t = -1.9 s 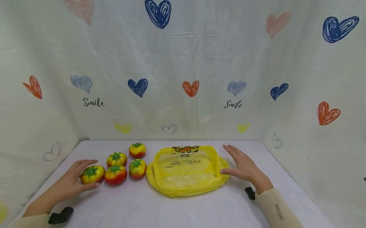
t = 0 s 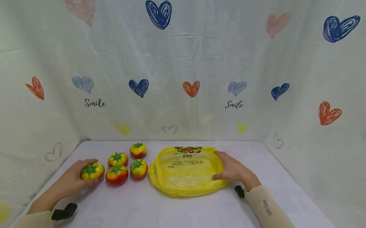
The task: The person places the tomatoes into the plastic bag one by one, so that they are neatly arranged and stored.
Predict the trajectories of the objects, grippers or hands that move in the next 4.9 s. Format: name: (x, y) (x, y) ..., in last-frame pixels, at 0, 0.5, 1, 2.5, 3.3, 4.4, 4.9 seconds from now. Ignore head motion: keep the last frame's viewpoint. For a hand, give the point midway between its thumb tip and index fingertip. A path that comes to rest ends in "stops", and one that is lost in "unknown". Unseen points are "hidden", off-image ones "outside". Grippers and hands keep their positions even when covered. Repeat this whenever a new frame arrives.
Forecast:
yellow-red toy tomato: (92, 172) (94, 169) (96, 168) (111, 166) (131, 164) (168, 160) (180, 157)
left hand: (94, 173) (95, 170) (98, 169) (113, 166) (133, 165) (171, 162) (183, 160)

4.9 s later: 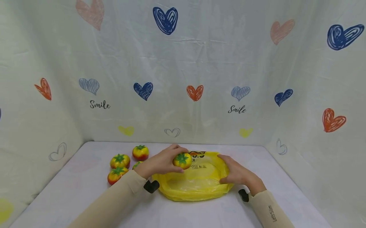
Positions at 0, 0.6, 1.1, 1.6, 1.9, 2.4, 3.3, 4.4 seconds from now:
yellow-red toy tomato: (182, 161) (194, 159) (201, 160) (206, 162) stops
left hand: (185, 164) (197, 162) (204, 163) (208, 164) (209, 166) (210, 166) (209, 165) (204, 161)

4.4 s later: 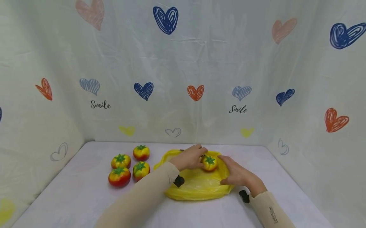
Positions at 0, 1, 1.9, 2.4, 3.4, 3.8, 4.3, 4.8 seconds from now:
left hand: (205, 161) (179, 172) (150, 171) (136, 169) (122, 174) (120, 177) stops

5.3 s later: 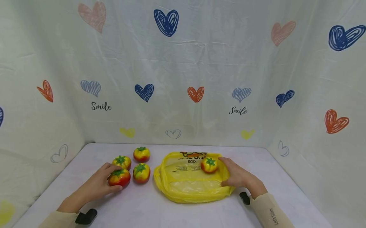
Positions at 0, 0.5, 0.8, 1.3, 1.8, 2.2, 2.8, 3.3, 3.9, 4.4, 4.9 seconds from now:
mostly red toy tomato: (120, 178) (120, 179) (122, 178) (124, 175) (129, 168) (142, 164) (158, 164) (170, 163) (183, 162) (189, 161) (193, 163)
left hand: (120, 181) (120, 182) (122, 181) (123, 178) (129, 172) (142, 167) (159, 167) (171, 165) (183, 164) (190, 164) (194, 166)

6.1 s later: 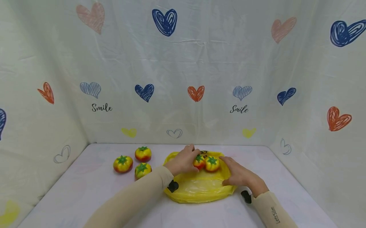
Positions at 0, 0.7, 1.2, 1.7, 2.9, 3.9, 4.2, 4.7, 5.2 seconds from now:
left hand: (198, 165) (198, 165) (198, 165) (197, 166) (192, 162) (174, 168) (167, 168) (158, 168) (148, 167)

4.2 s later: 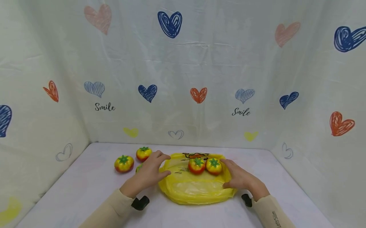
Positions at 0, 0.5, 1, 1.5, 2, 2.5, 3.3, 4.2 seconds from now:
left hand: (168, 168) (159, 168) (149, 167) (141, 164) (133, 163) (126, 161) (122, 164) (122, 165)

